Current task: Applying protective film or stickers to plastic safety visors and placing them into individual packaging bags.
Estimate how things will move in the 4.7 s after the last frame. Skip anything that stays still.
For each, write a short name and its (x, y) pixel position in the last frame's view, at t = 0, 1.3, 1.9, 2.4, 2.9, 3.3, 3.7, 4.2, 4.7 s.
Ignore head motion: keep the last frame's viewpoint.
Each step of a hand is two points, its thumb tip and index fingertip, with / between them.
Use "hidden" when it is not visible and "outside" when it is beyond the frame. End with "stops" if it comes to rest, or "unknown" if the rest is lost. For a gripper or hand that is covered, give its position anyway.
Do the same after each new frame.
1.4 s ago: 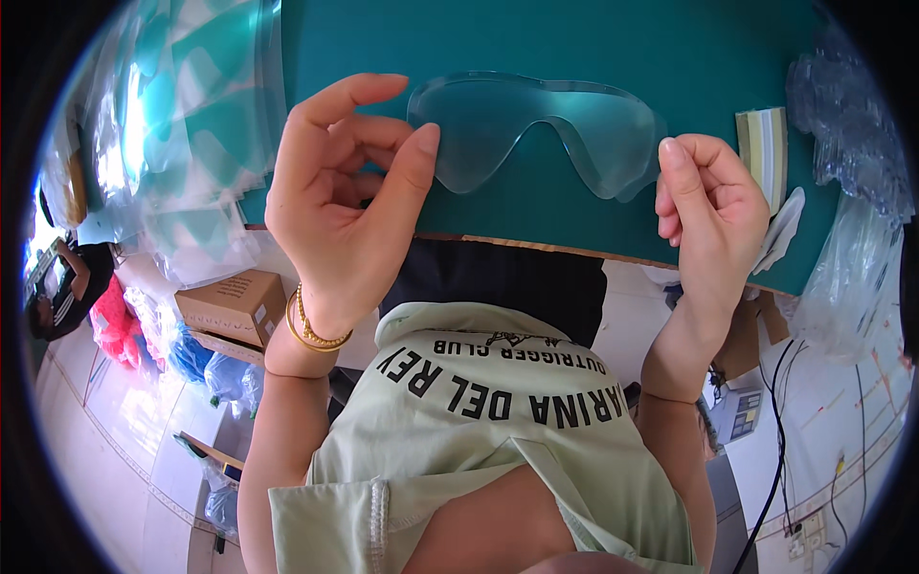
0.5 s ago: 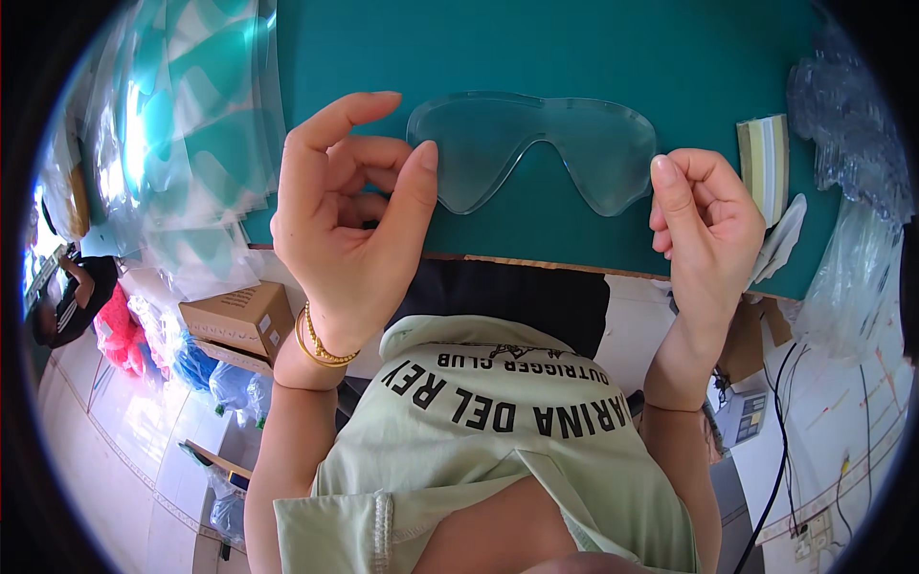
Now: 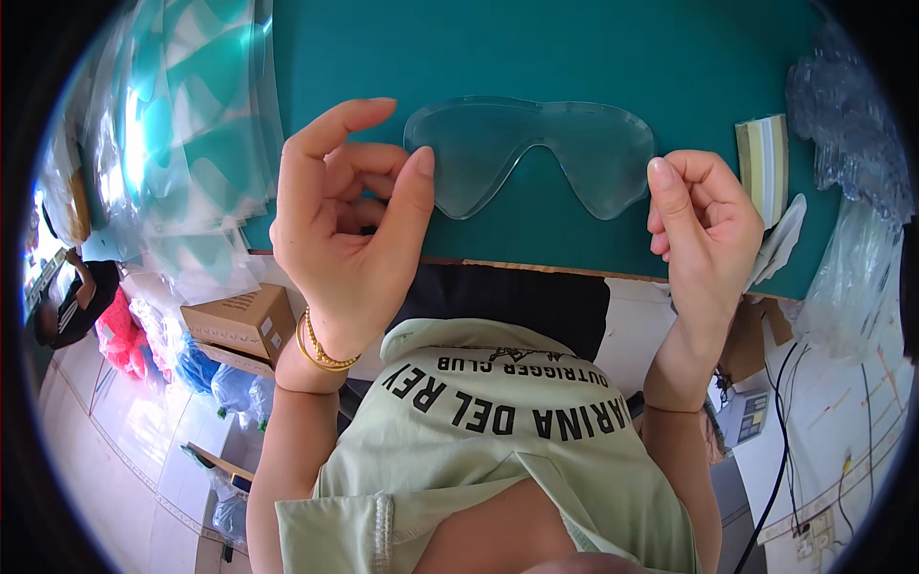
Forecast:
striped squeegee card: (762, 165) (657, 146) (694, 173) (685, 170) (679, 139) (601, 109) (433, 162) (737, 151) (737, 151)
visor-shaped protective film: hidden (542, 121) (547, 130) (586, 214) (542, 131) (514, 127) (570, 136) (539, 136) hidden

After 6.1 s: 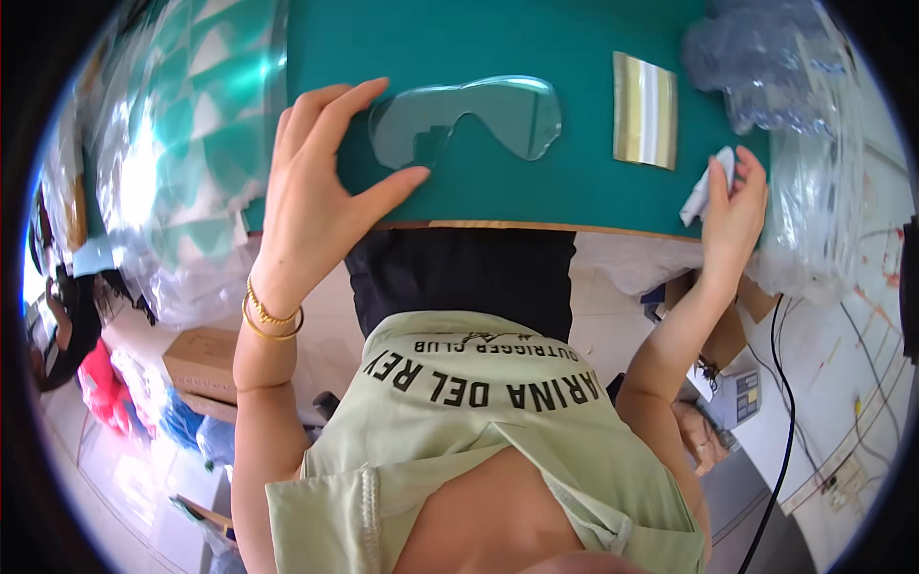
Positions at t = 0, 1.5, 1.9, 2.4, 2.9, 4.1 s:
clear plastic visor: (465, 105) (419, 140) (453, 117) (464, 127) stops
white wiping cloth: (709, 187) (448, 146) (514, 165) (709, 197) (705, 175) (705, 175)
clear backing sheet of films: (198, 129) (198, 129) (198, 129) (185, 121) (218, 100) (213, 131)
left hand: (410, 166)/(389, 85) (392, 193)/(372, 120) (393, 189)/(370, 115) (234, 152)/(209, 112) (147, 138)/(138, 120) (126, 207)/(136, 168)
right hand: (725, 161)/(742, 150) (445, 124)/(458, 125) (513, 136)/(526, 138) (733, 161)/(735, 161) (214, 60)/(194, 53) (237, 156)/(228, 124)

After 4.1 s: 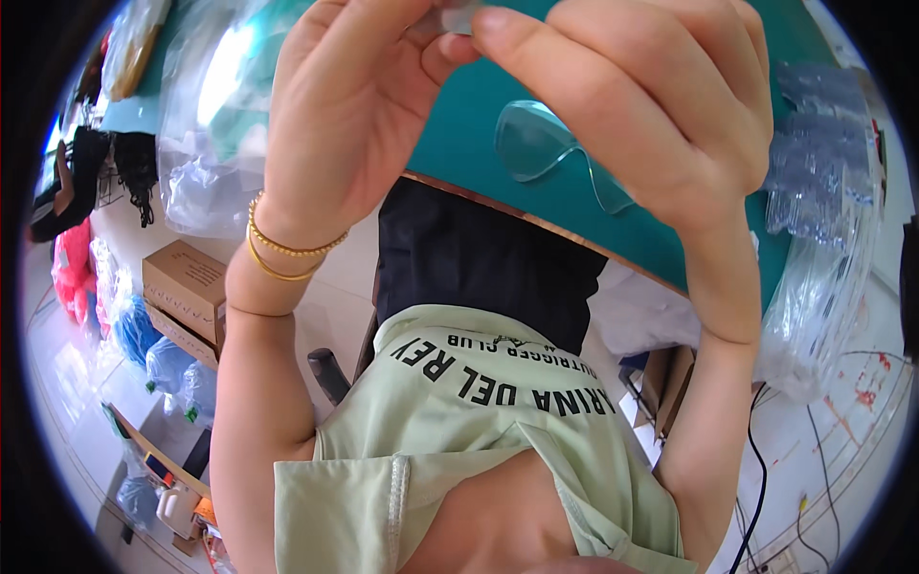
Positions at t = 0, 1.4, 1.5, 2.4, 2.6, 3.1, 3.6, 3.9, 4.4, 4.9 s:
striped squeegee card: (717, 185) (717, 185) (717, 185) (717, 185) (717, 185) (711, 195) (700, 219) (631, 165) (607, 145) (582, 139)
visor-shaped protective film: (459, 17) (589, 146) (588, 146) (589, 145) (589, 147) (594, 145) (590, 144) (584, 142) (556, 137) (530, 139)
left hand: (318, 7)/outside (526, 127)/(523, 89) (526, 126)/(523, 88) (524, 126)/(525, 84) (525, 129)/(523, 85) (530, 126)/(531, 83) (527, 125)/(527, 78) (528, 123)/(528, 78) (532, 127)/(530, 65) (507, 138)/(510, 84)
right hand: (526, 55)/(544, 27) (650, 205)/(642, 213) (651, 205)/(642, 213) (649, 202)/(642, 214) (648, 204)/(644, 213) (710, 183)/(721, 183) (696, 210)/(713, 213) (634, 164)/(647, 151) (609, 144)/(622, 132) (588, 140)/(617, 149)

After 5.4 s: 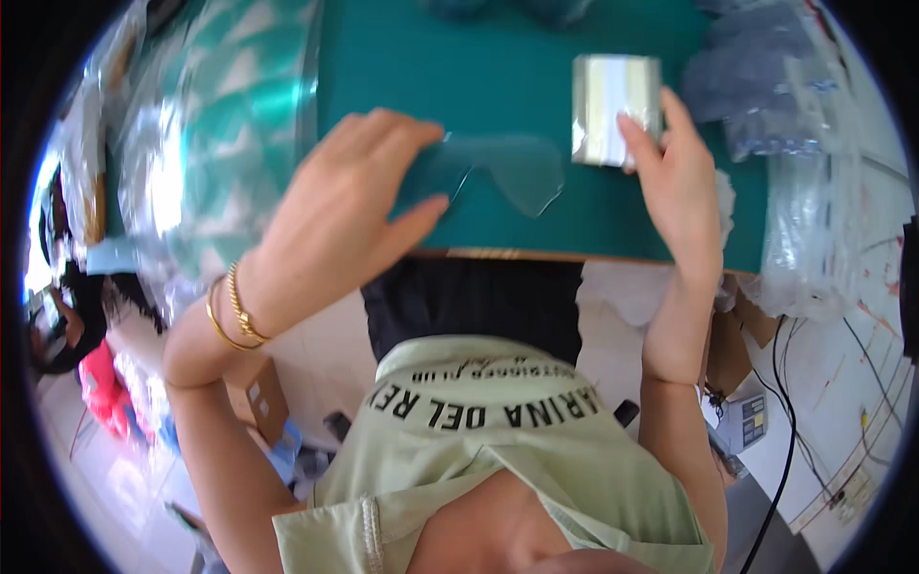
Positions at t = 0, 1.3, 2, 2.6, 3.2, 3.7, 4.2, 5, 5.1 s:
clear plastic visor: hidden (484, 153) (472, 156) (534, 162) (474, 158) stops
striped squeegee card: (616, 110) (657, 137) stops
white wiping cloth: (724, 204) (724, 204) (582, 175) (413, 166) (692, 214) (696, 202) stops
clear backing sheet of films: (230, 129) (230, 129) (230, 129) (230, 129) (230, 129) (213, 163) (206, 167) (236, 146) (242, 168)
left hand: (430, 201)/(433, 138) (433, 103)/(446, 63) (415, 224)/(402, 146) (415, 222)/(405, 151) (429, 228)/(412, 155) (165, 220)/(151, 192) (131, 190)/(162, 164) (186, 187)/(178, 160) (187, 186)/(160, 160)
right hand: (625, 121)/(649, 98) (527, 126)/(536, 82) (600, 177)/(595, 155) (423, 178)/(434, 174) (715, 185)/(719, 177) (244, 220)/(206, 175) (239, 147)/(216, 128) outside outside

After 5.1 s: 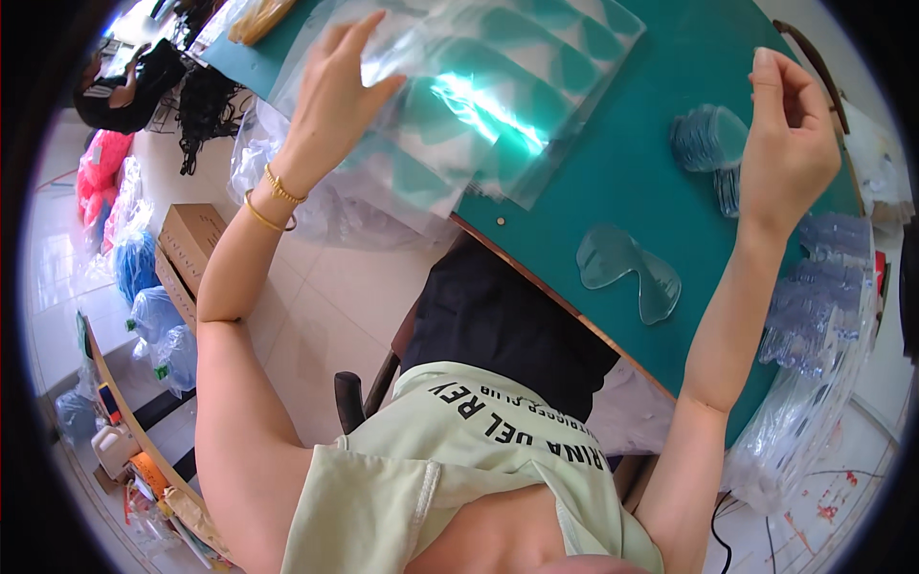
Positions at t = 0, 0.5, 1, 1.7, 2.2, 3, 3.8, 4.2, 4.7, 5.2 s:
striped squeegee card: (726, 315) (726, 315) (726, 315) (726, 315) (726, 315) (736, 325) (690, 307) (672, 268) (659, 255) (666, 253)
visor-shaped protective film: (725, 65) (653, 201) (643, 269) (638, 259) (616, 264) (636, 259) (638, 259) (635, 256) (623, 251) (609, 247)
left hand: (405, 76)/(400, 30) (616, 171)/(608, 174) (610, 255)/(603, 240) (589, 238)/(593, 208) unknown
right hand: (752, 56)/(749, 57) (691, 273)/(726, 260) (694, 312)/(684, 314) unknown

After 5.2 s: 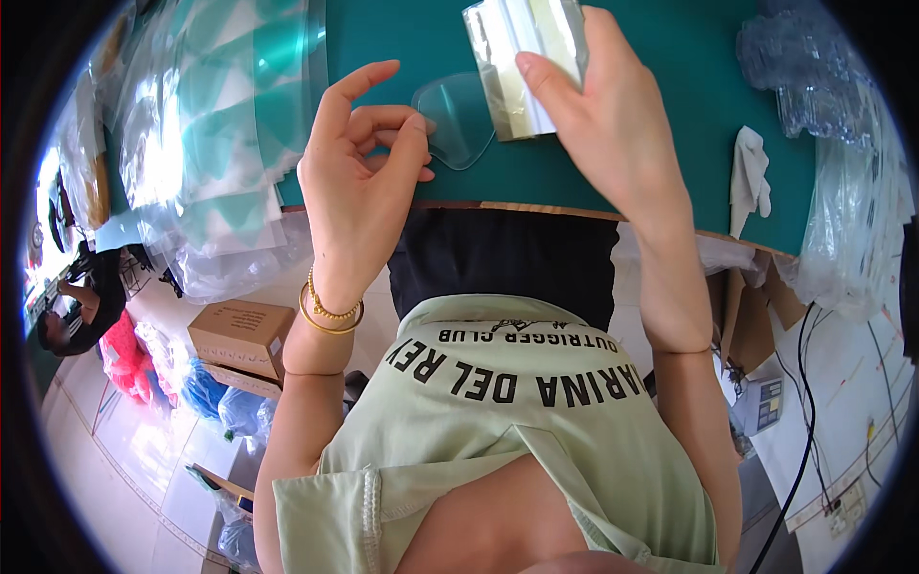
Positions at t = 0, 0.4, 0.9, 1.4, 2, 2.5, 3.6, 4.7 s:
clear plastic visor: (462, 108) (462, 108) (513, 105) outside hidden hidden hidden hidden
clear plastic visor: hidden hidden hidden (850, 85) (503, 64) (503, 88) (465, 89) (453, 110)
striped squeegee card: (527, 65) (569, 68) (652, 78) (652, 78) (667, 82) (691, 76) stops
white wiping cloth: (750, 179) (750, 179) (750, 179) (750, 179) (750, 179) (637, 125) (507, 110) (818, 240)
visor-shaped protective film: (462, 108) (479, 98) (513, 105) outside hidden hidden hidden hidden
clear backing sheet of films: (237, 103) (237, 103) (237, 103) (237, 103) (237, 103) (237, 103) (237, 103) (259, 49)
left hand: (416, 121)/(394, 75) (358, 134)/(361, 91) (492, 111)/(489, 75) outside (441, 106)/(431, 18) (438, 158)/(422, 74) (433, 151)/(415, 72) (204, 34)/(185, 38)
right hand: (518, 62)/(554, 21) (574, 64)/(588, 69) unknown

